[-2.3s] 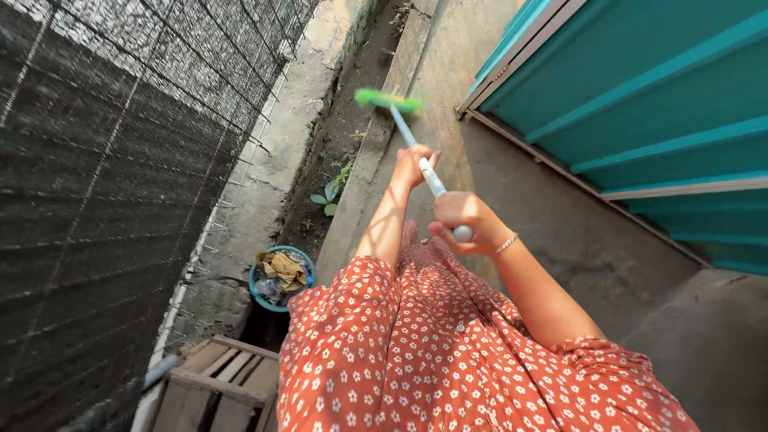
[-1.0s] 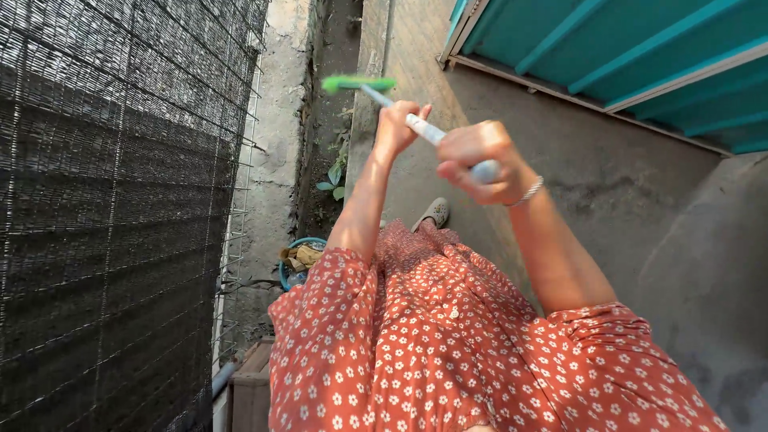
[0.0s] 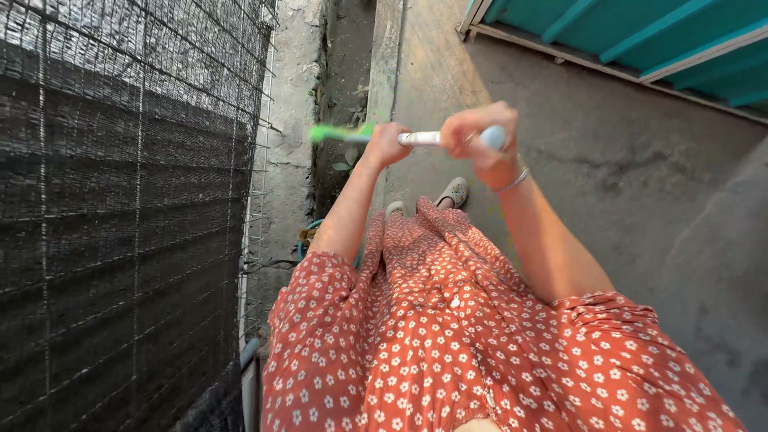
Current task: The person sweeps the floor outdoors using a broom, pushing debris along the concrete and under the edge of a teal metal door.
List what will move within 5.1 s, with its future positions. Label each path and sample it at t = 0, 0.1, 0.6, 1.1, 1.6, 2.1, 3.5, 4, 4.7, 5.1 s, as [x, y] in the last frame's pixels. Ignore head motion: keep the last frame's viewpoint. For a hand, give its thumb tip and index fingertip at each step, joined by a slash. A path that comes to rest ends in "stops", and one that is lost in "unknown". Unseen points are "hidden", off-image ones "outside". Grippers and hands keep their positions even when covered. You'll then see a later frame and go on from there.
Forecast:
green broom with white handle: [402, 139] [400, 147] [414, 125] [421, 116] [408, 150] [391, 138] [426, 193] [416, 213] [427, 218] [495, 200]
left hand: [414, 138]/[410, 140] [409, 149]/[405, 151] [440, 119]/[427, 126] [442, 108]/[428, 123] [432, 139]/[424, 152] [420, 130]/[413, 136] [467, 173]/[465, 180] [446, 199]/[446, 200] [445, 208]/[444, 208] [519, 180]/[504, 188]
right hand: [456, 129]/[458, 149] [489, 104]/[490, 135] [439, 176]/[449, 182] [514, 135]/[520, 157] [477, 147]/[485, 173] [422, 160]/[436, 177] [512, 237]/[526, 247] [530, 216]/[522, 243] [548, 217]/[537, 244] [622, 290]/[610, 286]

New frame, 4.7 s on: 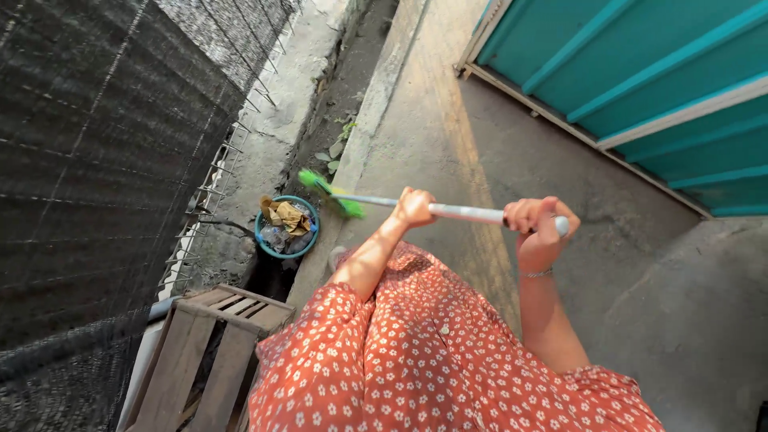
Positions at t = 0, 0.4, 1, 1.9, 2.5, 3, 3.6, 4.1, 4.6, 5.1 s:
green broom with white handle: [426, 208] [499, 194] [466, 169] [508, 67] outside outside outside outside outside outside
left hand: [436, 213]/[435, 214] [513, 193]/[497, 199] [467, 181]/[465, 181] [506, 84]/[488, 98] outside outside outside outside/[538, 0] [529, 6]/[512, 10] outside
right hand: [555, 198]/[538, 227] [622, 249]/[607, 253] [608, 169]/[588, 201] [632, 74]/[629, 88] outside/[581, 3] outside outside outside outside outside

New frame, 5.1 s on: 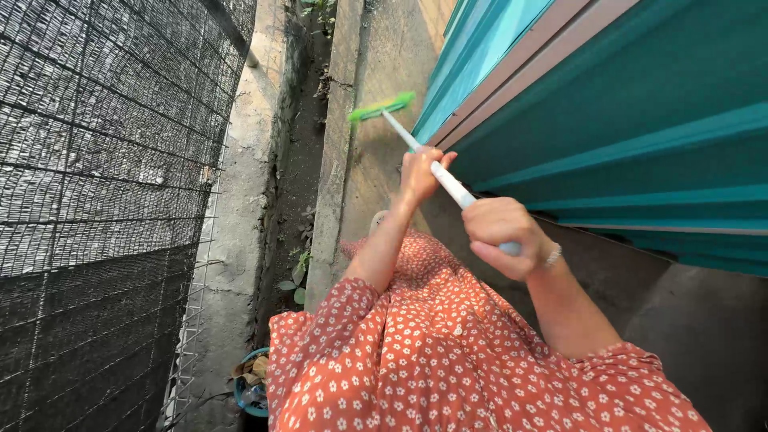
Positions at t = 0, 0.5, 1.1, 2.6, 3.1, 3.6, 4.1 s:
green broom with white handle: [430, 162] [417, 191] [403, 197] [389, 216] [419, 203] [429, 225] [424, 238]
left hand: [452, 158]/[434, 167] [438, 179]/[426, 193] [426, 183]/[415, 194] [416, 208]/[408, 217] [452, 202]/[437, 210] [455, 217]/[438, 225] [442, 222]/[436, 234]
right hand: [475, 248]/[490, 247] [452, 262]/[476, 251] [427, 270]/[447, 259] [404, 284]/[423, 279] [472, 277]/[475, 274] [495, 310]/[511, 303] [482, 315]/[495, 308]

